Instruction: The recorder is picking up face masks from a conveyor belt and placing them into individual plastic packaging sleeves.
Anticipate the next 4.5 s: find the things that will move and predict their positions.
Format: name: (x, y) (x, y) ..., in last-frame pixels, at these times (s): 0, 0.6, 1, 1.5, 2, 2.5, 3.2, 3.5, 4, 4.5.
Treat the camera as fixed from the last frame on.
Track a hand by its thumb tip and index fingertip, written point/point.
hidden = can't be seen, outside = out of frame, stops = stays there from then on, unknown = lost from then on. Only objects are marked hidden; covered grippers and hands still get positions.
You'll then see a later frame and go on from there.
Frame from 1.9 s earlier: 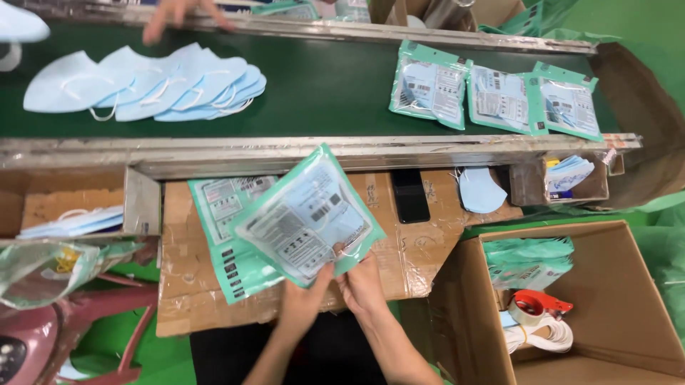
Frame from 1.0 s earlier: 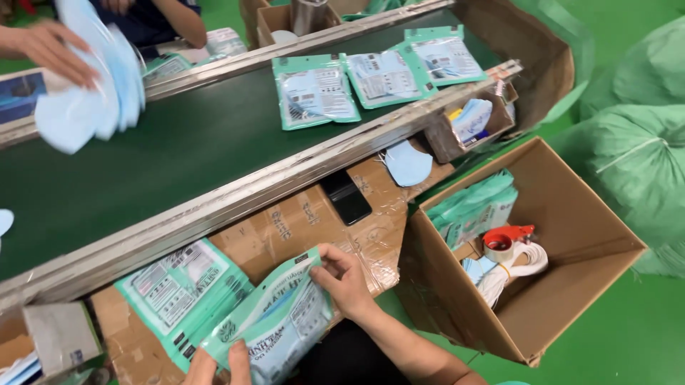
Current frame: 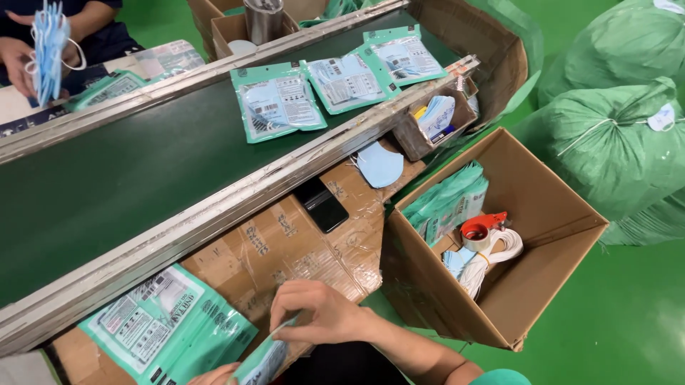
green plastic mask pouch: (262, 358) (268, 365) outside (229, 182) (295, 113) stops
stack of empty green pouches: (166, 329) (166, 329) (166, 329) (166, 329) (160, 322) (162, 318) (138, 332) stops
bunch of blue face masks: hidden hidden hidden hidden hidden hidden outside (94, 204) (295, 259) (291, 258)
left hand: (240, 373)/(237, 365) (262, 356)/(257, 352) outside outside/(101, 373) (140, 344)/(109, 339) (139, 339)/(110, 338) (39, 203)/outside (132, 207)/(130, 190) (298, 287)/(240, 247) (293, 280)/(252, 246)
right hand: (277, 340)/(279, 332) (278, 350)/(277, 342) (292, 301)/(290, 295) (256, 211)/(250, 203) (204, 308)/(200, 267) (201, 271)/(201, 246) (234, 245)/(219, 240) (259, 241)/(255, 207) (303, 274)/(296, 220) (296, 282)/(298, 210)

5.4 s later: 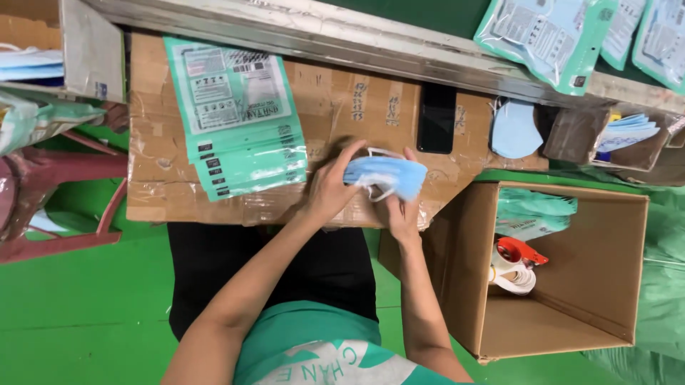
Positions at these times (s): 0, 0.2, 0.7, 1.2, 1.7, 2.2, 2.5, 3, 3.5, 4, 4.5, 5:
bunch of blue face masks: (385, 175) (397, 169) (320, 137) (298, 155) (302, 166) (306, 104) (323, 121) (317, 174) hidden hidden hidden hidden
green plastic mask pouch: (230, 91) (230, 91) (231, 83) (239, 92) (258, 81) (283, 99) (319, 114) (310, 174) (332, 218) (318, 285) (376, 282) (359, 253)
left hand: (369, 183)/(363, 138) (357, 183)/(352, 137) (253, 117)/(250, 115) (258, 121)/(254, 114) (270, 152)/(260, 135) (314, 171)/(309, 156) (340, 222)/(343, 203) (274, 186)/(268, 173) (288, 223)/(285, 217) (285, 328)/(275, 333) (325, 362)/(316, 361) (282, 364)/(269, 363)
right hand: (377, 188)/(392, 160) (405, 176)/(410, 162) (346, 133)/(348, 112) (307, 141)/(316, 134) (317, 144)/(329, 121) (331, 161)/(327, 151) (345, 156)/(347, 147) (371, 165)/(387, 142) (392, 186)/(399, 189) (350, 297)/(351, 293) (358, 325)/(352, 322) (319, 312)/(311, 311)

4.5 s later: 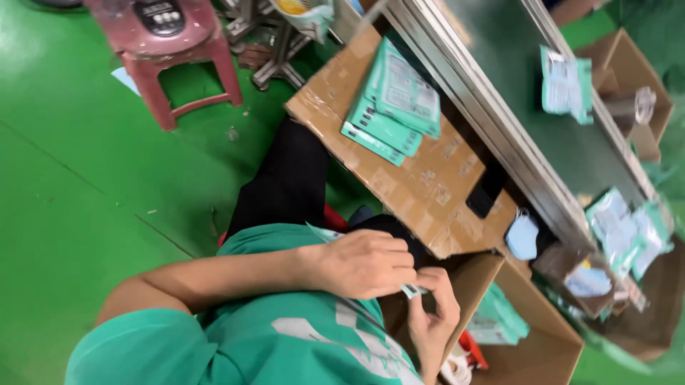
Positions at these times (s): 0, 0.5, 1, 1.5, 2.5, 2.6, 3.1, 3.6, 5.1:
green plastic mask pouch: (407, 287) (407, 258) (404, 268) (405, 221) (621, 224) stops
bunch of blue face masks: hidden hidden hidden hidden outside outside outside outside (464, 167)
left hand: (399, 285)/(399, 278) (381, 261)/(377, 253) (408, 250)/(403, 242) (449, 184)/(458, 172) (361, 309)/(375, 318) (365, 307)/(380, 312) (342, 269)/(361, 261) (307, 256)/(325, 249) (465, 171)/(487, 175)
right hand: (410, 289)/(415, 281) (397, 259)/(398, 251) (434, 272)/(442, 269) (428, 239)/(433, 228) (428, 217)/(424, 208) (428, 220)/(426, 210) (549, 333)/(545, 331) (542, 377)/outside (488, 200)/(524, 187)

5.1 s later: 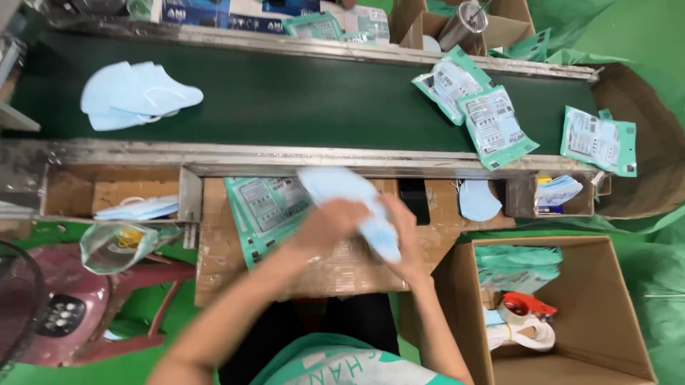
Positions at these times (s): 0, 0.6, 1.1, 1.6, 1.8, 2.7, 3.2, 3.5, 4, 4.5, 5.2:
bunch of blue face masks: (351, 205) (370, 252) (374, 257) (378, 263) (377, 262) (321, 241) (315, 260) (331, 260) (335, 257) (327, 230) hidden
green plastic mask pouch: (273, 201) (273, 201) (273, 201) (273, 201) (273, 201) (264, 206) (276, 214) (299, 215) (306, 221) (311, 205) (339, 231)
left hand: (346, 219)/(363, 207) (367, 269)/(354, 226) (371, 270)/(342, 221) (366, 280)/(361, 240) (365, 272)/(356, 238) (281, 232)/(281, 225) (284, 239)/(286, 232) (316, 256)/(315, 251) (323, 256)/(311, 247) (330, 256)/(327, 245) (363, 286)/(371, 273)
right hand: (377, 232)/(389, 202) (362, 268)/(388, 228) (372, 266)/(391, 235) (364, 275)/(394, 235) (365, 281)/(386, 248) (339, 230)/(337, 218) (320, 245)/(319, 241) (333, 243)/(342, 232) (346, 237)/(368, 219) (354, 250)/(348, 240) (380, 265)/(381, 251)

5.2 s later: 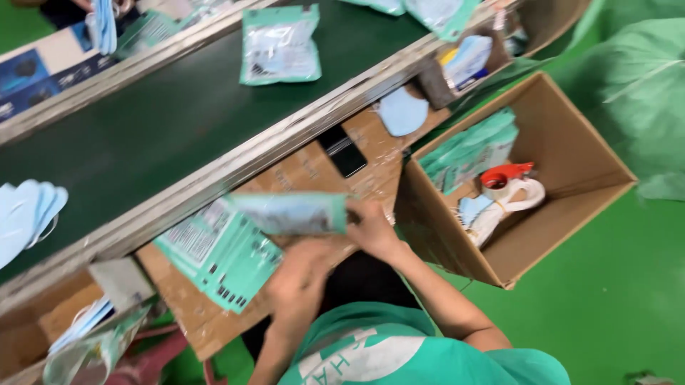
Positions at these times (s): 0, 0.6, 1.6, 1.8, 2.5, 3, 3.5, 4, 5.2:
green plastic mask pouch: (289, 213) (296, 251) (297, 266) (290, 277) (309, 255) (291, 208) (311, 73) stops
bunch of blue face masks: hidden hidden outside outside outside outside outside (79, 146) (314, 214)
left hand: (326, 260)/(325, 245) (266, 257)/(258, 249) (274, 278)/(267, 278) (281, 280)/(272, 281) (280, 284)/(276, 281) (213, 251)/(211, 239) (244, 245)/(229, 232) (113, 141)/(75, 121) (309, 218)/(310, 207)
right hand: (342, 221)/(336, 208) (335, 212)/(333, 192) (311, 256)/(309, 249) (309, 263)/(305, 257) (306, 257)/(307, 256) (312, 210)/(308, 196) (312, 207)/(305, 204) (314, 196)/(305, 196) (328, 202)/(331, 194)

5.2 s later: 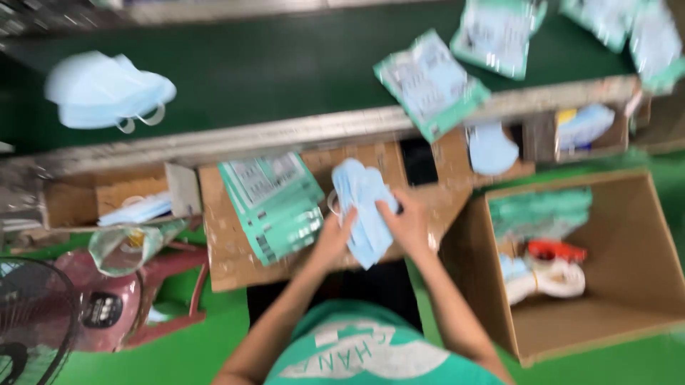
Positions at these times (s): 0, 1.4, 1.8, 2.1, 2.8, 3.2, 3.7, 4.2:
bunch of blue face masks: (364, 211) (377, 220) (367, 208) (359, 195) (316, 228) (335, 210) (327, 190) hidden
green plastic mask pouch: (271, 184) (271, 184) (271, 184) (267, 177) (262, 182) (308, 153) (286, 161) (320, 189)
left hand: (354, 212)/(357, 202) (375, 228)/(359, 188) (339, 223)/(329, 199) (277, 194)/(277, 188) (281, 204)/(276, 202) (298, 211)/(278, 195) (315, 202)/(308, 195) (355, 246)/(359, 238)
right hand: (377, 206)/(383, 200) (372, 234)/(391, 190) (394, 214)/(397, 201) (383, 192)/(384, 182) (321, 214)/(325, 208) (343, 197)/(344, 186) (344, 211)/(339, 205) (352, 215)/(353, 205)

